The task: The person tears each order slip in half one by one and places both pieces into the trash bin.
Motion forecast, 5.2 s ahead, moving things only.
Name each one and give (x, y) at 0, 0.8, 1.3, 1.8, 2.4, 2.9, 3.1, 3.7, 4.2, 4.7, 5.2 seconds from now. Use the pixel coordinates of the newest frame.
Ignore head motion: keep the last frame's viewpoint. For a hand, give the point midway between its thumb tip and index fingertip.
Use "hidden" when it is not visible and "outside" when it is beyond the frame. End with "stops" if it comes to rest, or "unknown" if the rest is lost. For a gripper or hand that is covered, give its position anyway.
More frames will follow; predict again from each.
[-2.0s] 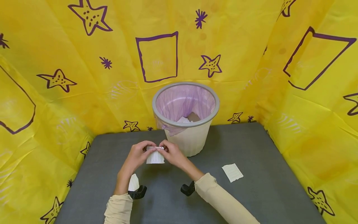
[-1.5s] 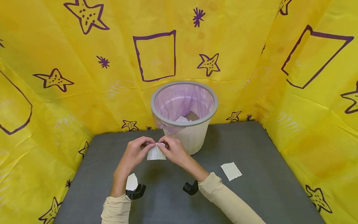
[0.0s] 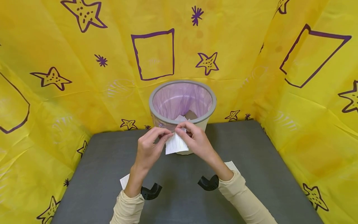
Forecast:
white paper order slip: (176, 143) (166, 142) (148, 148) (140, 152) (130, 145) (128, 128) (126, 123) (128, 102) (147, 100) (168, 102) hidden
white paper half slip: hidden (190, 138) (215, 143) (226, 137) (232, 132) (235, 122) (236, 119) (234, 102) (214, 99) (193, 102) hidden
left hand: (168, 136) (161, 134) (142, 140) (135, 144) (124, 138) (120, 120) (119, 114) (123, 92) (143, 90) (165, 91) (165, 91)
right hand: (174, 132) (187, 129) (213, 134) (224, 130) (232, 125) (235, 114) (236, 111) (231, 93) (211, 89) (189, 92) (192, 93)

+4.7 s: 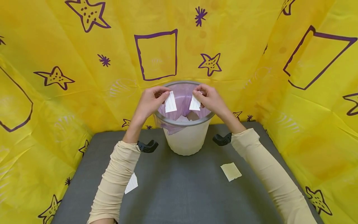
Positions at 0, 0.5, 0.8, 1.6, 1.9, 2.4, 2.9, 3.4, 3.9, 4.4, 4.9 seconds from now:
left hand: (168, 92) (168, 92) (167, 91) (142, 108) (142, 120) (146, 138) unknown
right hand: (191, 93) (195, 93) (196, 93) (223, 106) (225, 120) (223, 134) unknown

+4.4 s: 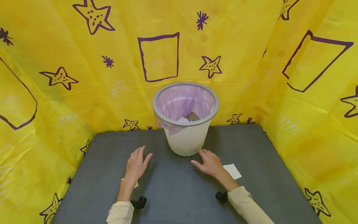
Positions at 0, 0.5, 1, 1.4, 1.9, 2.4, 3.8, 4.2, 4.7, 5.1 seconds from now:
left hand: (146, 151) (142, 154) (137, 159) (134, 161) (132, 162) (133, 166) (130, 179) stops
right hand: (192, 158) (172, 162) (155, 164) (148, 164) (141, 169) (136, 174) (132, 184) stops

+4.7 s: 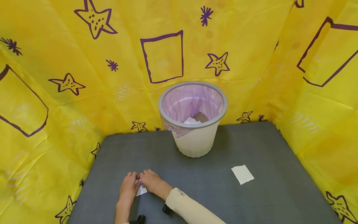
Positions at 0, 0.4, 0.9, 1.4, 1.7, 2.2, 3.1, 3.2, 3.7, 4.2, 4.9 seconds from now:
white paper order slip: (141, 189) (140, 188) (146, 180) (151, 172) (153, 164) (154, 154) (160, 146) (145, 142) (141, 140) (133, 135) (146, 99)
white paper half slip: hidden hidden hidden hidden hidden hidden hidden (173, 142) (193, 130) (234, 115) (226, 97)
left hand: (137, 184) (138, 184) (141, 177) (145, 165) (147, 157) (146, 148) (147, 140) (141, 138) (134, 137) (124, 131) (140, 93)
right hand: (140, 184) (140, 184) (146, 177) (147, 165) (149, 157) (151, 144) (162, 135) (166, 132) (189, 120) (232, 105) (224, 87)

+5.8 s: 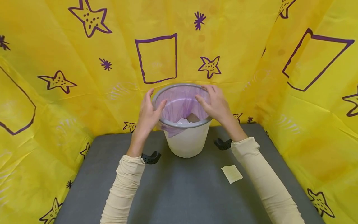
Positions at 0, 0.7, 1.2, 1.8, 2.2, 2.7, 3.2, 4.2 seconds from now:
left hand: (156, 94) (134, 114) (137, 129) (147, 143) unknown
right hand: (197, 91) (221, 105) (224, 121) (223, 136) (222, 141) (221, 147) (222, 151) (225, 158)

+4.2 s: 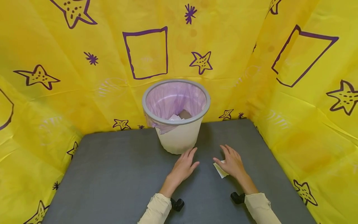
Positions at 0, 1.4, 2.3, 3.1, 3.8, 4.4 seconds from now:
white paper order slip: (221, 170) (220, 170) (214, 155) (207, 155) (205, 152) (204, 150)
left hand: (197, 156) (214, 163) (211, 155) (203, 150) (202, 145) (199, 144)
right hand: (216, 154) (218, 168) (213, 157) (207, 153) (203, 147) (205, 142)

